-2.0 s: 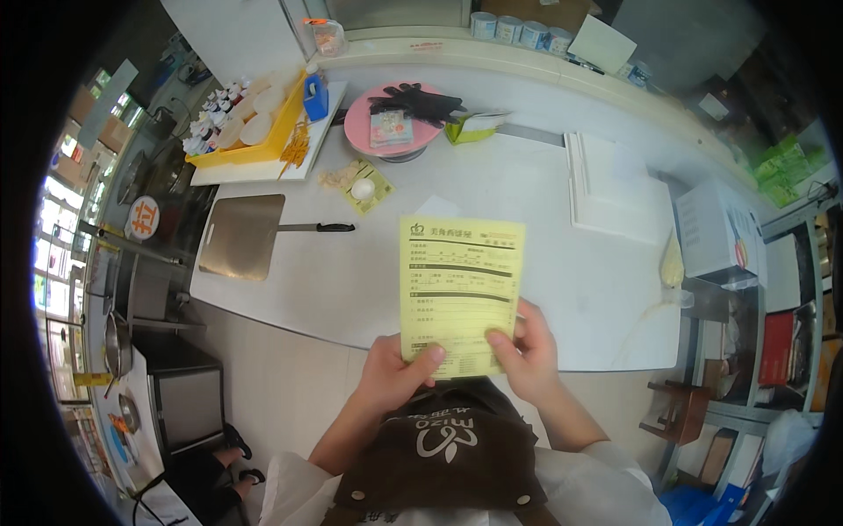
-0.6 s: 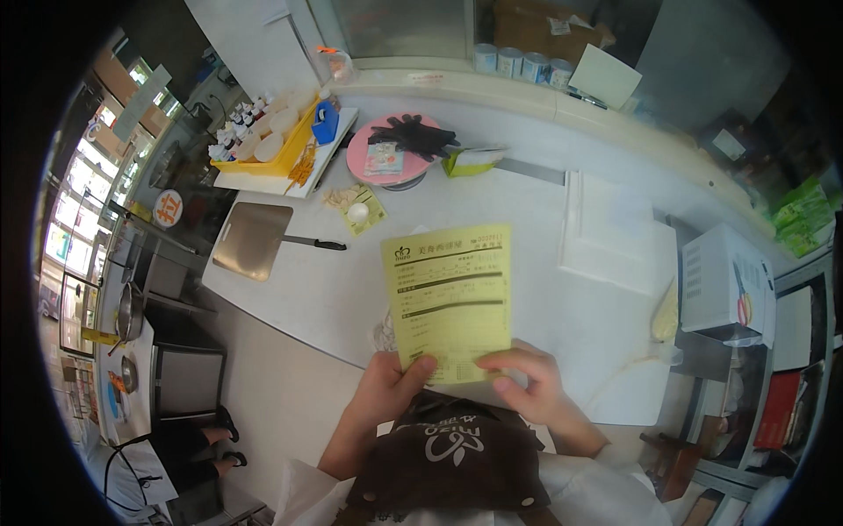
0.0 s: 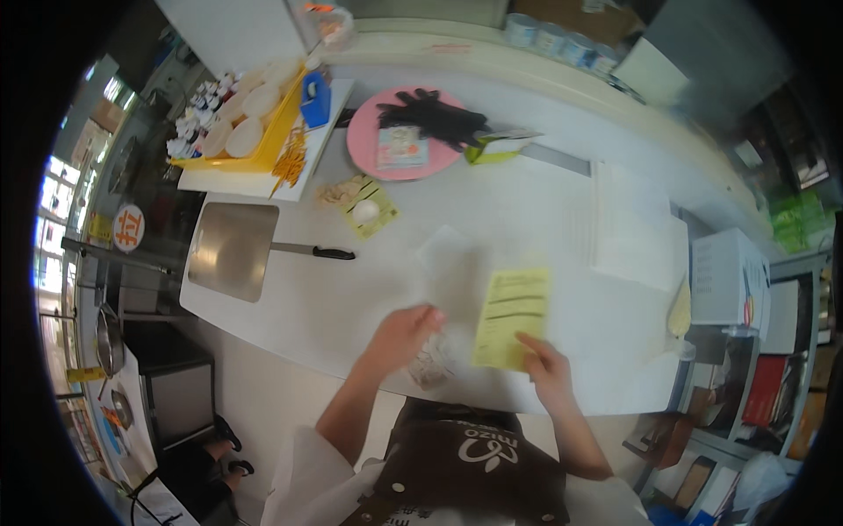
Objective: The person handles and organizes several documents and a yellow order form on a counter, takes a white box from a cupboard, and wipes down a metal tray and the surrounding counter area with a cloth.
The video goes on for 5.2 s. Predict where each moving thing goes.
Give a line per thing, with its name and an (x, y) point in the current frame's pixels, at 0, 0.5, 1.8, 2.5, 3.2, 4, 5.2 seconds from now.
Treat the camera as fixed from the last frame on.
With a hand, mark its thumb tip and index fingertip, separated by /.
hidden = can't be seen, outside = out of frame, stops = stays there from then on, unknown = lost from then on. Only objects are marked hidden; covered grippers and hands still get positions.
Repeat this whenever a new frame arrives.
yellow order form: (511, 318) (479, 359) (519, 337) (565, 394) (561, 394) (598, 393) (602, 388)
yellow order form: (367, 208) (367, 208) (482, 328) (494, 393) (526, 330) (520, 354) (595, 387)
small round white cup: (366, 210) (331, 216) (317, 225) stops
left hand: (438, 317)/(437, 321) (346, 228)/(339, 223) (480, 380)/(507, 374) (520, 340)/(533, 333) (507, 359)/(523, 338) (485, 353)/(510, 334) (593, 395)/(586, 389)
right hand: (527, 360)/(520, 341) (494, 395)/(493, 382) (522, 362)/(510, 355) (576, 415)/(566, 391) (574, 414)/(558, 395) (607, 413)/(619, 385) (608, 417)/(599, 405)

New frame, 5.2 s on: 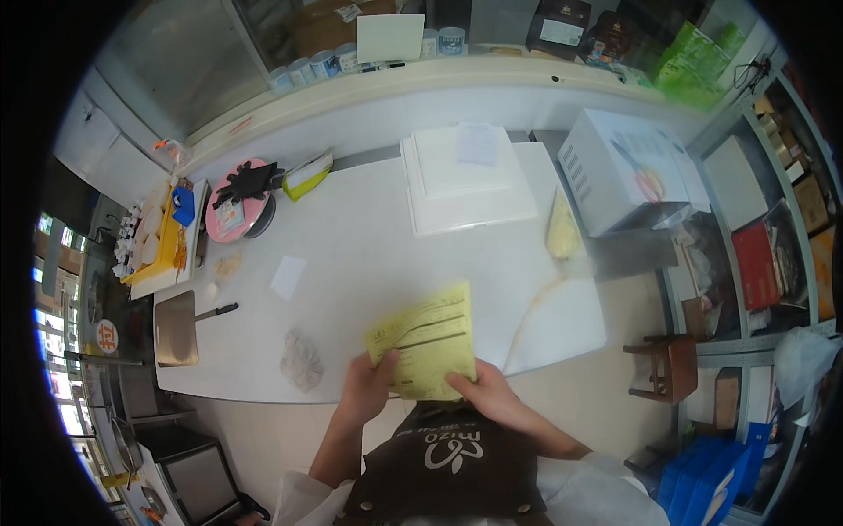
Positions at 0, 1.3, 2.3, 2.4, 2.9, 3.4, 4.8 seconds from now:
yellow order form: (428, 345) (440, 270) (493, 211) (478, 214) (396, 311) (432, 281) (427, 207)
yellow order form: (378, 342) (392, 278) (377, 323) (365, 341) (330, 381) (356, 351) (423, 232)
left hand: (392, 352)/(399, 349) (454, 309)/(460, 317) (405, 376)/(424, 366) (394, 393)/(416, 382) (379, 415)/(398, 405) (398, 392)/(418, 390) (457, 428)/(457, 426)
right hand: (449, 375)/(440, 364) (483, 281)/(475, 285) (530, 262)/(510, 258) (517, 269)/(496, 268) (453, 336)/(434, 333) (478, 312)/(461, 313) (450, 229)/(450, 230)

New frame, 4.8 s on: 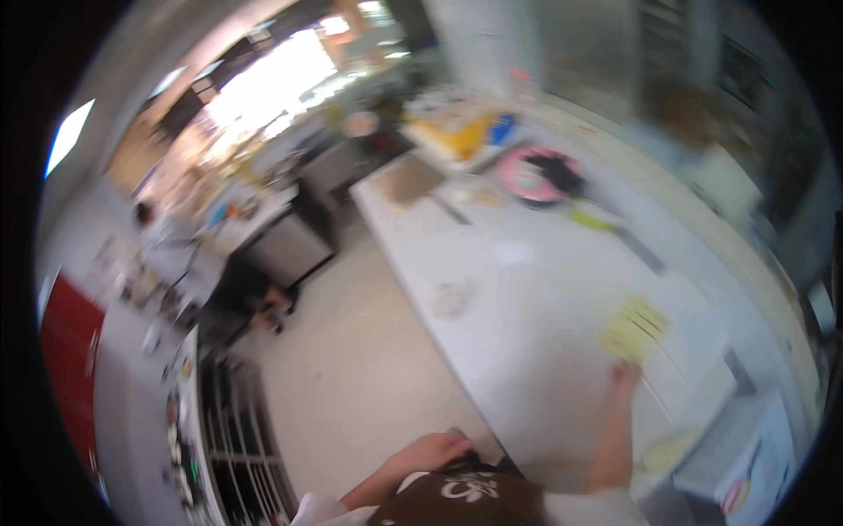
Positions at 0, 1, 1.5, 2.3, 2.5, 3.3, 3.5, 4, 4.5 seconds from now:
left hand: (466, 444)/(466, 445) (286, 490)/(297, 488) (252, 522)/(257, 517) outside outside unknown
right hand: (630, 359)/(630, 359) (326, 453)/(335, 459) (235, 464)/(241, 463) (158, 477)/(159, 480) (134, 467)/(134, 468) unknown

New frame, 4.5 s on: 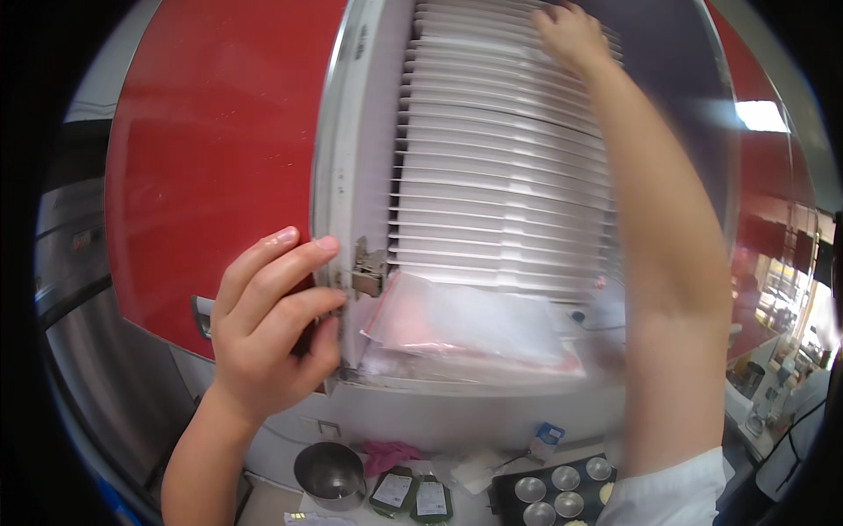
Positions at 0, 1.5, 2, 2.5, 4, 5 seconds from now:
left hand: (313, 316)/(326, 299) (311, 327)/(330, 299) (352, 301)/(363, 273) outside unknown
right hand: (543, 15)/(560, 9) outside unknown

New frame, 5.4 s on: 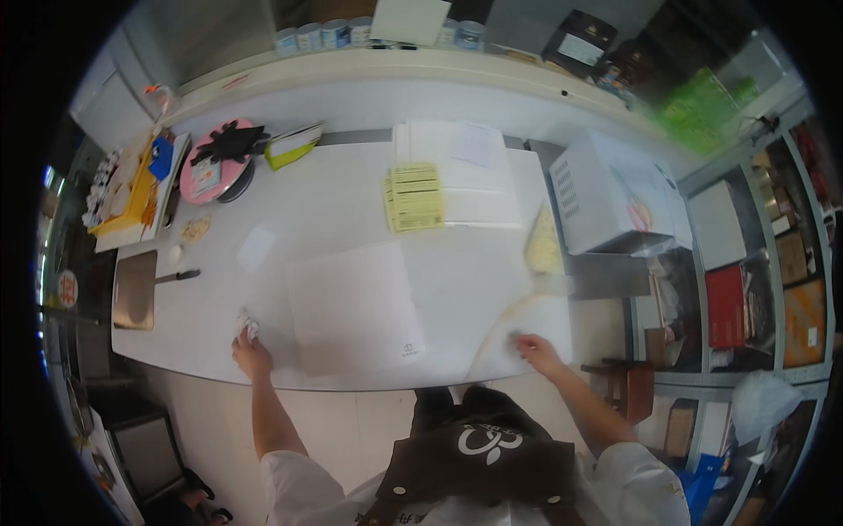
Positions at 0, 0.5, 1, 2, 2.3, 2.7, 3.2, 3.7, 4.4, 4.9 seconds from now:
white square box: (353, 309) (353, 309) (352, 309) (313, 355) (301, 384) (221, 492) outside (188, 461) (166, 439) (144, 403)
crumpled wiping cloth: (248, 329) (450, 332) (490, 255) (547, 291) (505, 314) (405, 273) (182, 339) (357, 335) (164, 292) (174, 343)
left hand: (256, 337)/(245, 327) (414, 318)/(411, 314) (412, 376)/(395, 346) (313, 413)/(328, 402) (286, 450)/(294, 435) outside outside (210, 521)/(212, 509) (176, 499)/(182, 492) (155, 462)/(160, 454)
right hand: (519, 346)/(516, 341) (460, 351)/(464, 321) (461, 285)/(465, 267) (531, 324)/(530, 306) (507, 347)/(499, 325) (401, 296)/(404, 268) (191, 365)/(179, 350) (378, 358)/(370, 331) (169, 318)/(165, 298) (202, 278)/(198, 265)

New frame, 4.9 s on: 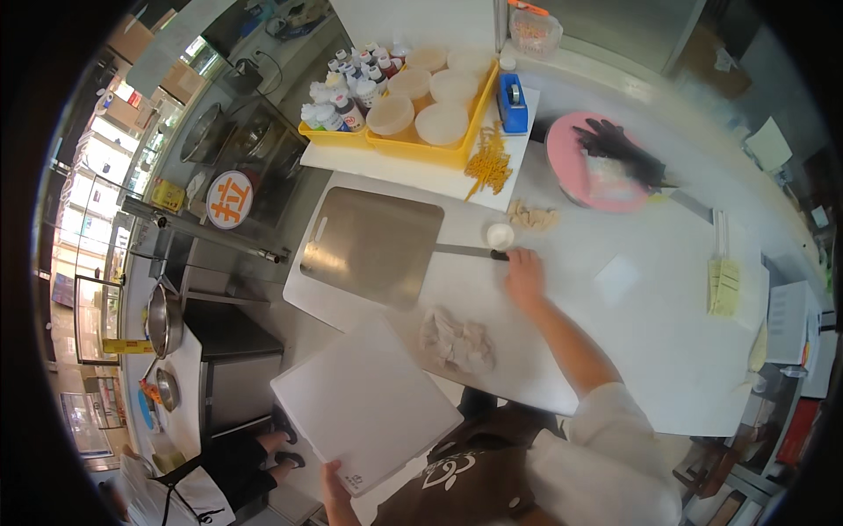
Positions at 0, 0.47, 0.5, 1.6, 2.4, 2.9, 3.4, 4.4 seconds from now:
white square box: (366, 401) (355, 387) (356, 387) (416, 362) (563, 312) (556, 318) stops
black-handled knife: (485, 252) (505, 290) (495, 288) (391, 243) stops
white plastic scraper: (615, 279) (615, 279) (615, 279) (625, 275) (430, 252) stops
small colorful packet: (610, 180) (610, 180) (610, 180) (610, 180) (610, 180) (609, 174) (596, 175) (660, 316)
left hand: (334, 463)/(337, 448) (336, 446)/(344, 435) (337, 445)/(345, 434) (376, 421)/(382, 407) (516, 374)/(509, 376) (464, 353)/(452, 328) (473, 353)/(454, 325) (463, 349)/(444, 321)
right hand: (510, 272)/(510, 255) (546, 327)/(547, 311) (543, 329)/(543, 313) (605, 290)/(626, 262) (437, 272)/(433, 271) (602, 196)/(620, 178) (596, 215)/(609, 195) (653, 301)/(655, 291)

